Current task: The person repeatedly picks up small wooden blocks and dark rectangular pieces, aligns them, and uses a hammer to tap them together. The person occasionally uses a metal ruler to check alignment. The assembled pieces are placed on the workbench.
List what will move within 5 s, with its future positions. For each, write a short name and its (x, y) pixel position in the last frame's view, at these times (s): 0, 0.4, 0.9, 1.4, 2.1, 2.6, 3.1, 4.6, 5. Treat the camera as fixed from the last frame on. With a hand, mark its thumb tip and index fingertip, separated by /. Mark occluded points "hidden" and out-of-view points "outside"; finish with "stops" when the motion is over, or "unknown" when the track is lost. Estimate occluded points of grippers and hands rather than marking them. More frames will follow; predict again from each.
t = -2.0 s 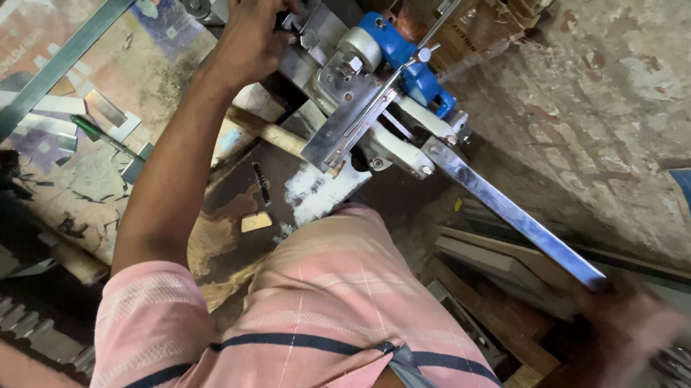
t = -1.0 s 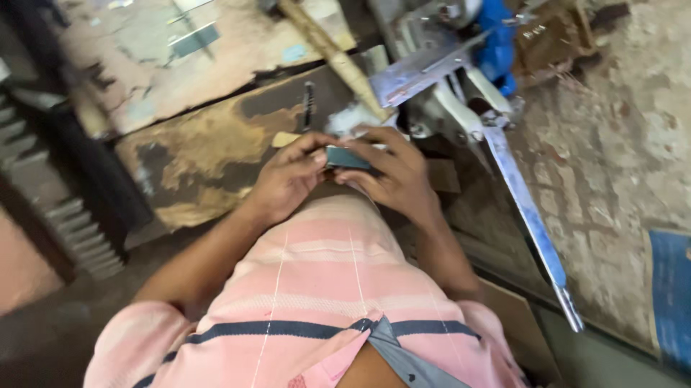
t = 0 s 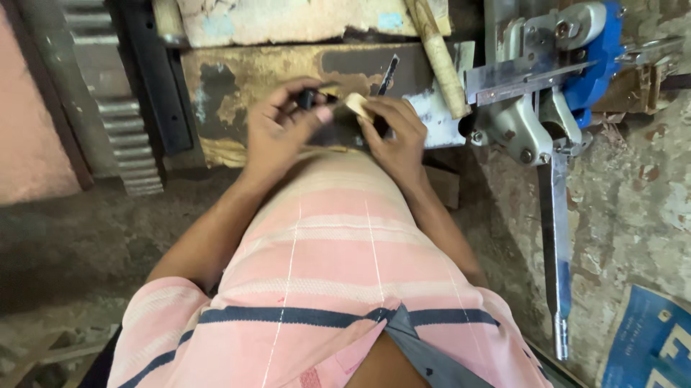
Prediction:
dark bent steel strip: (311, 99) (342, 110) (355, 112) (368, 113) (361, 107) (329, 103) (309, 52) (321, 63) (334, 73)
pale yellow wooden block: (358, 106) (361, 112) (352, 113) (356, 118) (353, 117) (348, 109) hidden hidden (306, 71)
wooden-handled hammer: (434, 45) (434, 45) (434, 45) (434, 45) (434, 45) (434, 45) (423, 19) (400, 91) (435, 31)
left hand: (323, 111)/(317, 84) (359, 138)/(355, 95) (356, 126)/(361, 97) (358, 125)/(364, 91) (344, 111)/(353, 92) (355, 125)/(347, 84) (315, 59)/(309, 44) (312, 71)/(306, 54) (323, 83)/(317, 58)
right hand: (361, 119)/(367, 104) (365, 126)/(374, 116) (362, 133)/(370, 116) (359, 138)/(382, 92) (359, 129)/(370, 98) (366, 113)/(362, 95) (407, 19)/outside (376, 77)/(377, 47) (365, 86)/(372, 50)

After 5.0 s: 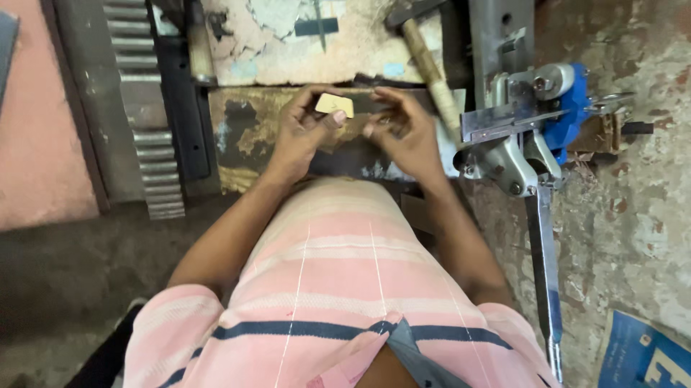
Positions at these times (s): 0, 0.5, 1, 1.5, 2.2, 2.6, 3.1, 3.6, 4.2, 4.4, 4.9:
dark bent steel strip: (348, 108) (365, 121) (335, 111) (331, 113) (328, 113) (331, 117) (364, 147) (360, 163) (351, 136) (331, 118) (321, 102)
pale yellow wooden block: (335, 106) (362, 130) hidden hidden hidden hidden (368, 159) (376, 180) (381, 157) (377, 150) (381, 139)
short black hacksaw blade: (400, 112) (400, 112) (383, 103) (355, 98) (345, 98) (379, 110) (401, 110) stops
left hand: (343, 116)/(338, 95) (350, 129)/(358, 112) (326, 123)/(331, 100) (328, 122)/(325, 108) (328, 124)/(323, 107) (333, 125)/(330, 106) (359, 160)/(361, 150) (360, 178)/(352, 168) (348, 140)/(346, 135) (331, 124)/(330, 118) (321, 110)/(319, 103)
right hand: (376, 121)/(384, 91) (378, 141)/(391, 116) (384, 124)/(395, 119) (345, 110)/(349, 106) (345, 104)/(355, 93) (377, 116)/(389, 107) (368, 159)/(378, 138) (352, 195)/(376, 158) (361, 154)/(368, 137) (352, 151)/(369, 131) (362, 157)/(381, 118)

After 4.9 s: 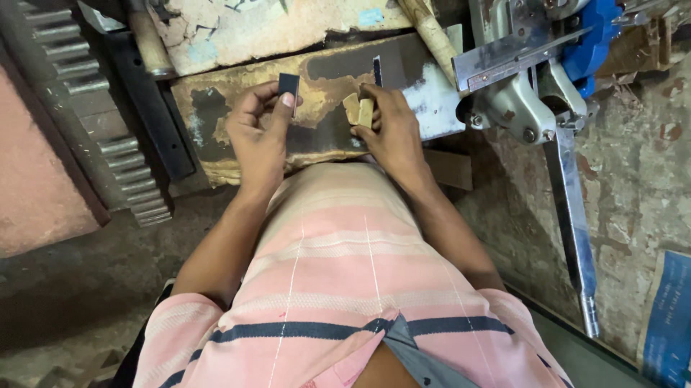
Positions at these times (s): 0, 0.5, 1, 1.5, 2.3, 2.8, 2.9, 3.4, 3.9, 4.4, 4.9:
dark bent steel strip: (288, 87) (302, 80) outside hidden hidden hidden hidden (490, 18) (339, 153) (323, 176) (330, 187)
pale yellow wooden block: (366, 112) (383, 95) (357, 110) stops
long steel bender lever: (572, 226) (572, 226) (572, 226) (534, 266) (525, 266) (515, 273) (511, 268) (558, 233) stops
left hand: (289, 96)/(287, 88) (307, 96)/(300, 76) (411, 8)/outside unknown
right hand: (354, 133)/(366, 85) (367, 117)/(377, 73) (531, 207)/(579, 205) (549, 345)/(564, 355) (545, 350)/(568, 355) (536, 356)/(559, 371) (541, 340)/(558, 357) (538, 235)/(559, 233) (343, 167)/(340, 143) (325, 191)/(324, 164) (330, 202)/(344, 185)

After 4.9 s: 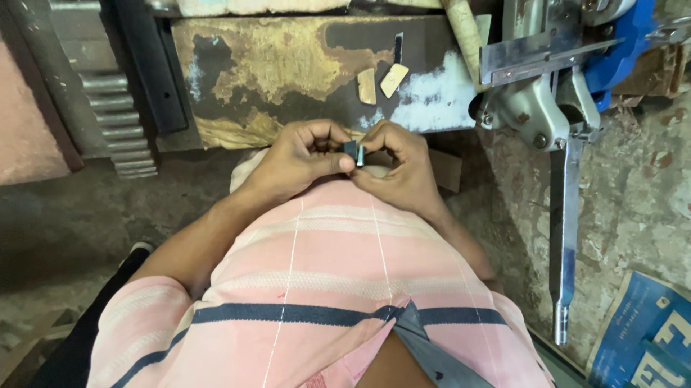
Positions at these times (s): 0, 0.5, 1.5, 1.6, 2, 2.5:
dark bent steel strip: (354, 153) (316, 97) (351, 86) (350, 85) (351, 88) (360, 86)
tan wooden block: (367, 86) (367, 86) (366, 91) (365, 91) (360, 100) (367, 102)
left hand: (353, 161)/(353, 151) (318, 101)/(317, 96) (339, 100)/(341, 82) (339, 100)/(340, 84) (340, 104)/(342, 86) (346, 109)/(354, 76)
right hand: (351, 169)/(370, 153) (369, 118)/(377, 67) (356, 114)/(383, 74) (353, 114)/(379, 73) (347, 120)/(370, 85) (353, 123)/(419, 66)

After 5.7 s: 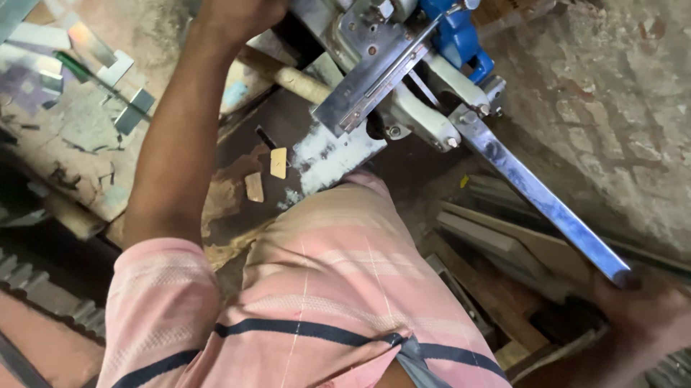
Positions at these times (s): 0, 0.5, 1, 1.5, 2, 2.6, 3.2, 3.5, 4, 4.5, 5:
dark bent steel strip: hidden (223, 112) (209, 228) (210, 225) (227, 218) (239, 203) (240, 201) (238, 210) (243, 214) (84, 297) (75, 323)
tan wooden block: (255, 186) (255, 186) (228, 202) (232, 214) (251, 218) (253, 209) (253, 207) (254, 219) (259, 228) hidden hidden
wooden-handled hammer: (279, 73) (279, 73) (279, 73) (279, 73) (279, 73) (279, 73) (279, 73) (279, 73) (279, 73) (279, 73) (170, 81)
long steel bender lever: (548, 205) (471, 218) stops
right hand: (594, 270)/(615, 283) (379, 184)/(384, 175) (231, 226)/(204, 196) (228, 251)/(208, 215) (235, 236)/(227, 190) (246, 226)/(239, 188) (256, 215)/(254, 167) (250, 220)/(246, 167) (246, 231)/(242, 183) (214, 115)/(199, 68) (131, 120)/(126, 105)

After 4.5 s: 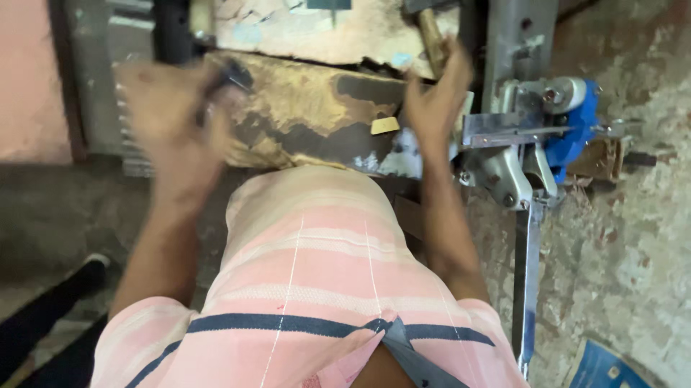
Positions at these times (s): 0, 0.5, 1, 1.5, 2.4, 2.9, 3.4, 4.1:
dark bent steel strip: (229, 75) (124, 79) (118, 87) (143, 101) (367, 145) (366, 146) (315, 98) (383, 104)
tan wooden block: hidden hidden hidden (150, 114) (357, 165) (362, 169) (334, 117) (334, 117)
wooden-handled hammer: (435, 54) (422, 30) (232, 100) (401, 81) (429, 84) stops
left hand: (237, 98)/(219, 78) (145, 97)/(114, 79) (134, 104)/(106, 81) (151, 128)/(137, 106) (353, 150)/(362, 137) (353, 156)/(353, 149) (325, 104)/(320, 88) (380, 118)/(372, 91)
right hand: (404, 72)/(445, 42) (396, 18)/(406, 8) (193, 100)/(177, 70) (356, 68)/(358, 62) (374, 157)/(383, 136) (377, 160)/(386, 136) (365, 135)/(374, 123) (384, 128)/(387, 126)

